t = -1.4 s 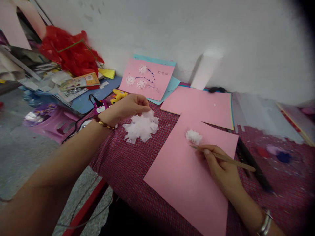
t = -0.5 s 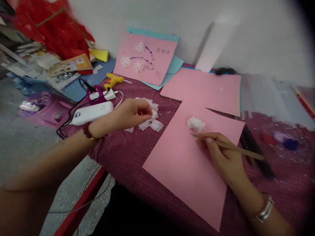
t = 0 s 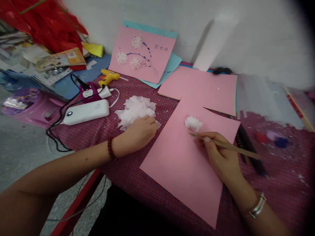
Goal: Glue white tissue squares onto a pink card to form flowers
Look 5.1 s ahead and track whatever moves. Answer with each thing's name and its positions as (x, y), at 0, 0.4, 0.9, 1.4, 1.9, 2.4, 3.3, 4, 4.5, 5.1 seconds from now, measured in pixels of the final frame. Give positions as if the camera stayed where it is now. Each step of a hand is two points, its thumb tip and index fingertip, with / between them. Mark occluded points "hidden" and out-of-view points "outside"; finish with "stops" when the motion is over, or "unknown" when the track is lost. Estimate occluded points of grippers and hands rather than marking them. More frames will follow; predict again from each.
wooden craft stick tool: (225, 145) (225, 143) (227, 139) (223, 136) (223, 135) (230, 139) (222, 137) (224, 136) (221, 138) (226, 136)
white tissue square: (157, 125) (183, 110) (185, 118) (181, 124) (188, 127) (190, 124) (179, 129) (177, 122) (181, 116) (190, 125)
white tissue square: hidden hidden hidden hidden hidden hidden hidden (171, 124) (164, 117) (164, 117)
left hand: (154, 131)/(153, 134) (178, 107)/(177, 107) (184, 116)/(185, 119) (179, 120)/(180, 123) (185, 125)/(185, 128) (187, 121)/(189, 124) (175, 124)/(179, 130) (171, 119)/(174, 124) (179, 114)/(176, 115) (183, 121)/(183, 124)
right hand: (203, 137)/(197, 136) (207, 135)/(200, 134) (211, 131)/(203, 131) (208, 130)/(201, 128) (208, 128)/(202, 127) (213, 130)/(206, 129) (206, 130)/(199, 130) (209, 129)/(202, 127) (205, 131)/(198, 130) (210, 128)/(204, 127)

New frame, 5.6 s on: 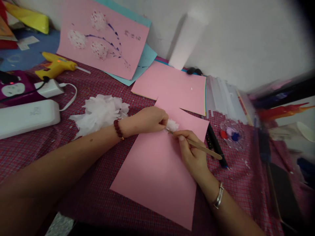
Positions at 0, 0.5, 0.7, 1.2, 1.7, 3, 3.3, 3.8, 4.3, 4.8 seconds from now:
wooden craft stick tool: (194, 144) (186, 150) (201, 147) (206, 146) (196, 142) (190, 147) (188, 149) (205, 148) stops
white tissue square: (139, 123) (139, 123) (139, 123) (138, 124) (165, 123) (167, 128) hidden hidden hidden hidden
left hand: (162, 125)/(162, 128) (154, 117)/(156, 120) (146, 110)/(150, 112) (136, 123)/(137, 124) (161, 125)/(165, 126) (163, 125)/(166, 126) (167, 114)/(168, 116) (124, 125)/(123, 128) (127, 130)/(125, 134) (126, 131)/(121, 134)
right hand: (181, 136)/(174, 136) (175, 140)/(169, 137) (186, 138)/(179, 137) (190, 138)/(183, 139) (182, 136)/(176, 135) (178, 140)/(172, 137) (177, 140)/(169, 137) (188, 141)/(182, 140) stops

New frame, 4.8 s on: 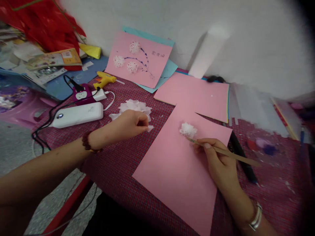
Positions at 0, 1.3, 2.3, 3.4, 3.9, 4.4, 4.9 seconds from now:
wooden craft stick tool: (221, 151) (222, 145) (224, 147) (219, 152) (224, 150) (222, 148) (224, 145)
white tissue square: (150, 128) (178, 131) (186, 132) hidden hidden hidden hidden
white tissue square: hidden hidden hidden (148, 129) (148, 130) (173, 123) (184, 127)
left hand: (149, 128)/(144, 130) (175, 129)/(178, 131) (181, 129)/(184, 132) (174, 97)/(179, 97) (144, 139)/(146, 137) (167, 122)/(167, 125) (182, 130)/(185, 128)
right hand: (205, 143)/(198, 142) (206, 136)/(200, 135) (208, 138)/(201, 137) (203, 142)/(196, 141) (205, 142)/(199, 142) (206, 140)/(200, 142) (210, 137)/(203, 137)

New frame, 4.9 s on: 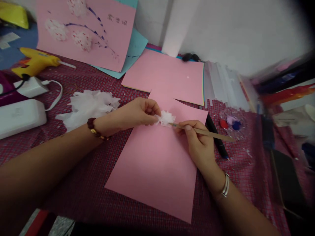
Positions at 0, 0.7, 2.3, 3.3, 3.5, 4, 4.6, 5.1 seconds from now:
wooden craft stick tool: (201, 132) (196, 129) (207, 134) (209, 137) (209, 134) (205, 130) (205, 128) (197, 133)
white tissue square: (158, 119) (162, 128) hidden hidden hidden hidden hidden hidden
white tissue square: hidden hidden hidden (110, 88) (136, 103) (157, 115) (154, 117) (153, 117)
left hand: (158, 122)/(160, 119) (162, 129)/(161, 128) (104, 70)/(104, 73) (109, 88)/(107, 94) (135, 103)/(138, 102) (150, 115)/(151, 117) (147, 116)/(151, 118) (148, 116)/(151, 118)
right hand: (187, 125)/(180, 127) (181, 124)/(176, 123) (188, 128)/(181, 128) (188, 128)/(182, 131) (192, 128)/(185, 131) (188, 124)/(182, 128) (189, 122)/(183, 125) (183, 127)/(176, 129)

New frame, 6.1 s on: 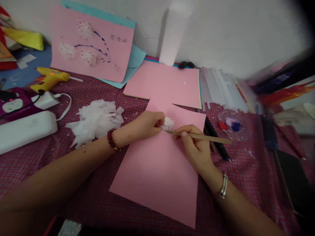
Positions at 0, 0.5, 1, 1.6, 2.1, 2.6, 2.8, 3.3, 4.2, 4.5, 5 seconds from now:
wooden craft stick tool: (199, 136) (192, 139) (205, 134) (196, 139) (193, 135) (200, 137) (194, 141) (185, 141) (197, 141) stops
white tissue square: hidden hidden hidden (127, 99) (153, 129) (163, 128) (163, 128) hidden hidden hidden hidden
left hand: (158, 127)/(160, 128) (161, 120)/(160, 123) (114, 87)/(112, 92) (128, 100)/(127, 99) (155, 127)/(155, 127) (158, 127)/(161, 129) (158, 125)/(161, 126) (157, 113)/(158, 114) (109, 92)/(104, 98) (108, 100)/(104, 101) (106, 102)/(103, 102)
right hand: (183, 132)/(177, 134) (176, 133)/(170, 133) (189, 129)/(184, 132) (178, 135)/(173, 137) (179, 131)/(173, 130) (184, 131)/(179, 130) (178, 135)/(171, 137) (173, 136)/(167, 134) (179, 136)/(173, 135) (177, 137)/(172, 136) (177, 136)/(171, 137)

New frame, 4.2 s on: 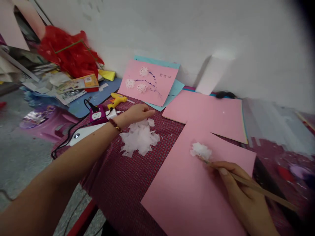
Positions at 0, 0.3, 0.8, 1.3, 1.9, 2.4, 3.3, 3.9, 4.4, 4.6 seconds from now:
wooden craft stick tool: (246, 182) (243, 182) (243, 182) (244, 183) (242, 182) (236, 173) (234, 182) (218, 180) (253, 184) (250, 182)
white tissue square: (151, 123) (151, 123) (150, 123) (159, 128) (174, 137) (185, 153) (201, 153) hidden hidden hidden
left hand: (154, 113)/(148, 117) (153, 119)/(150, 120) (150, 120)/(148, 121) (153, 122)/(150, 121) (177, 137)/(175, 135) (185, 152)/(187, 154) (197, 149)/(200, 152) (194, 135)/(195, 134) (155, 123)/(149, 124) (163, 122)/(159, 123)
right hand: (220, 169)/(212, 166) (218, 170)/(211, 167) (218, 169)/(210, 168) (220, 170)/(212, 169) (221, 170)/(214, 169) (217, 163)/(209, 159) (215, 170)/(207, 165) (211, 176)/(203, 168) (225, 169)/(217, 168) (224, 169)/(216, 167)

